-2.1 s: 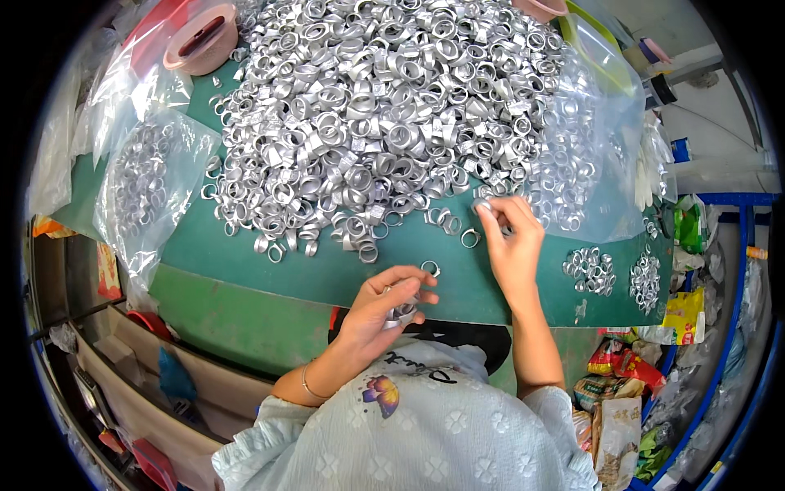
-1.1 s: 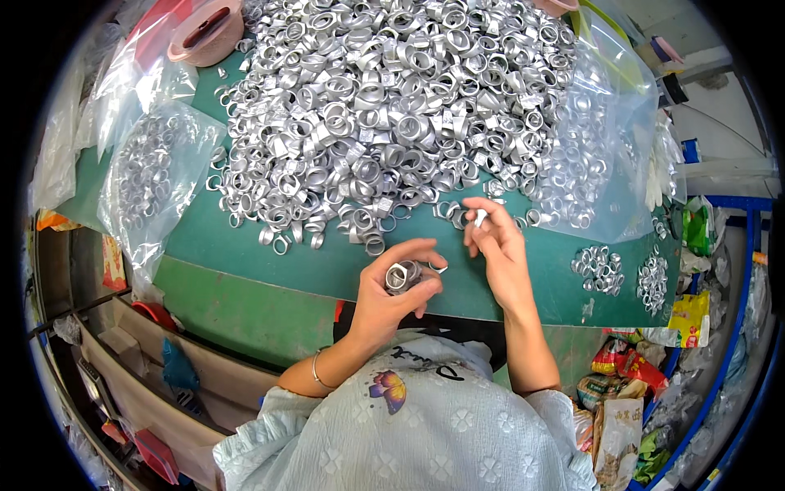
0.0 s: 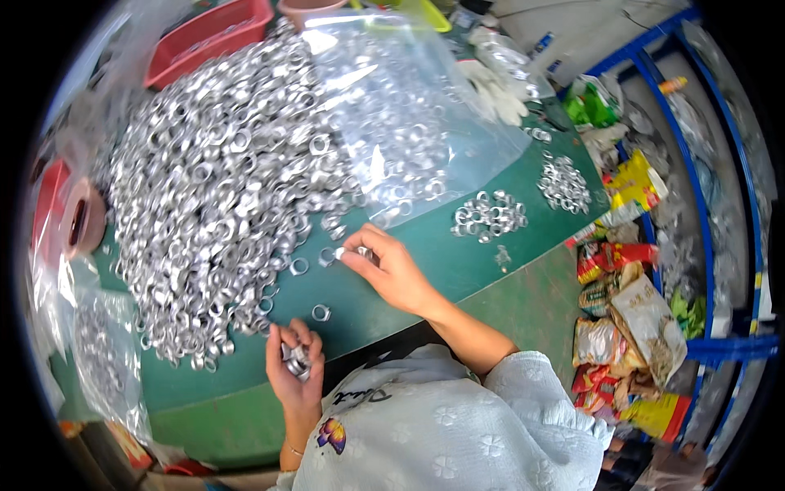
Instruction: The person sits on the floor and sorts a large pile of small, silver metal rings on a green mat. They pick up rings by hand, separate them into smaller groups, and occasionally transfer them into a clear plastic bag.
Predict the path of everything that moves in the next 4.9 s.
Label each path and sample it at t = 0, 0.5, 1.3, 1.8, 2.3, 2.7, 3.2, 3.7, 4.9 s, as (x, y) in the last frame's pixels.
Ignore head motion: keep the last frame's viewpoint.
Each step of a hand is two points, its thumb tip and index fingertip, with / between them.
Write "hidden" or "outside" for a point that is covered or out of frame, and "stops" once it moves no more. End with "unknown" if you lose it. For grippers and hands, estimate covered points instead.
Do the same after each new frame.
handful of silver rings: (296, 360) (301, 357) (317, 364) (335, 356) (328, 352) (328, 353) (326, 342) (326, 340) (335, 345)
silver metal ring: (320, 313) (320, 313) (320, 313) (338, 327) hidden hidden hidden hidden hidden
silver metal ring: (364, 254) (551, 238) hidden hidden hidden hidden hidden hidden hidden
silver metal ring: (299, 266) (299, 266) (299, 266) (299, 266) (335, 283) (332, 331) hidden hidden hidden
silver metal ring: hidden hidden hidden hidden hidden hidden (351, 256) (368, 253) (368, 253)
left hand: (268, 327)/(290, 345) (275, 323)/(293, 341) (293, 329)/(314, 347) (331, 330)/(343, 318) (312, 319)/(338, 309) (319, 325)/(338, 315) (320, 318)/(332, 297) (317, 321)/(337, 309) (323, 317)/(348, 303)
right hand: (349, 258)/(352, 251) (557, 216)/(543, 210) (387, 320)/(374, 302) (351, 332)/(334, 312) (343, 297)/(333, 274) (349, 242)/(348, 224) (355, 260)/(358, 250) (352, 268)/(349, 251) (377, 294)/(365, 280)

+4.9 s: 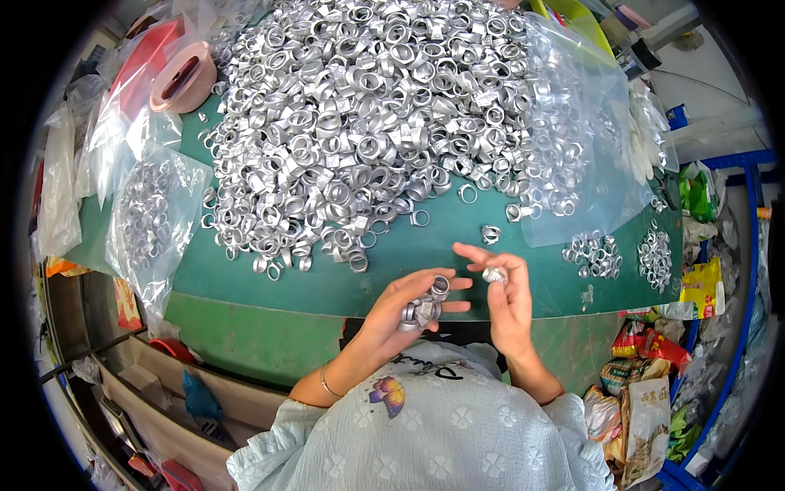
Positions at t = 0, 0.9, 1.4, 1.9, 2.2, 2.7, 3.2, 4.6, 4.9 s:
silver metal ring: (494, 275) (503, 255) (507, 245) (529, 259) (646, 271) (650, 270) hidden hidden hidden
silver metal ring: (467, 194) (467, 194) (467, 194) (467, 194) (467, 194) (467, 194) (467, 194) (454, 279) (459, 282)
left hand: (428, 275)/(453, 272) (418, 267)/(440, 273) (421, 265)/(437, 273) (415, 267)/(433, 274) (410, 263)/(426, 271) (408, 261)/(421, 270) (404, 266)/(427, 276) (413, 261)/(437, 255) (435, 278)/(441, 257)
right hand: (497, 277)/(488, 259) (564, 260)/(567, 258) (515, 249)/(505, 251) (535, 264)/(528, 265) (644, 268)/(640, 271) (643, 269)/(650, 267) (487, 246)/(498, 230) (455, 291)/(458, 266) (460, 295)/(464, 271)

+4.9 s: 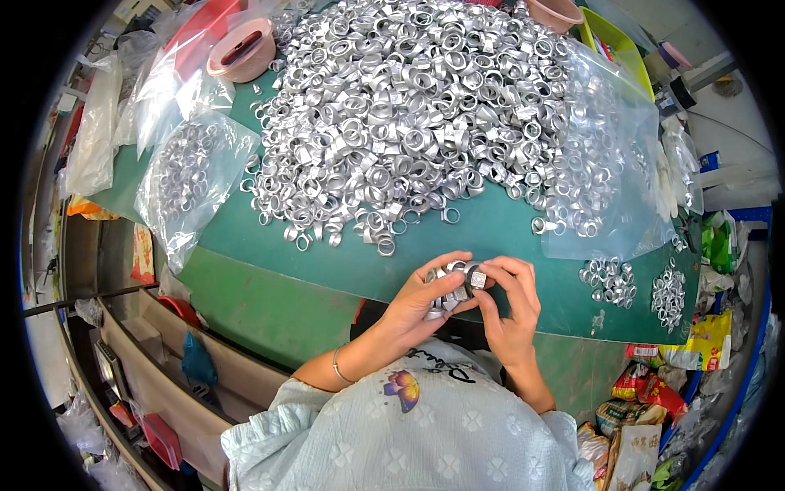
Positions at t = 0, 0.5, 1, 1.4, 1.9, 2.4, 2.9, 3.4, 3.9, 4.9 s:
handful of silver rings: (448, 288) (465, 292) (278, 251) (205, 221) hidden hidden hidden hidden hidden hidden
left hand: (455, 272)/(464, 255) (474, 285)/(481, 263) (273, 233)/(274, 218) (187, 208)/(188, 205) (161, 161)/(153, 158) (238, 185)/(227, 167) (341, 163)/(311, 130) (382, 159)/(370, 121) (329, 150)/(318, 126) (369, 129)/(356, 100)
right hand: (476, 292)/(484, 269) (486, 299)/(494, 276) (490, 291)/(514, 248) (472, 280)/(488, 236) (485, 252)/(493, 218) (395, 155)/(394, 105) (347, 157)/(357, 117) (363, 148)/(373, 133) (350, 167)/(360, 140) (412, 186)/(417, 171)

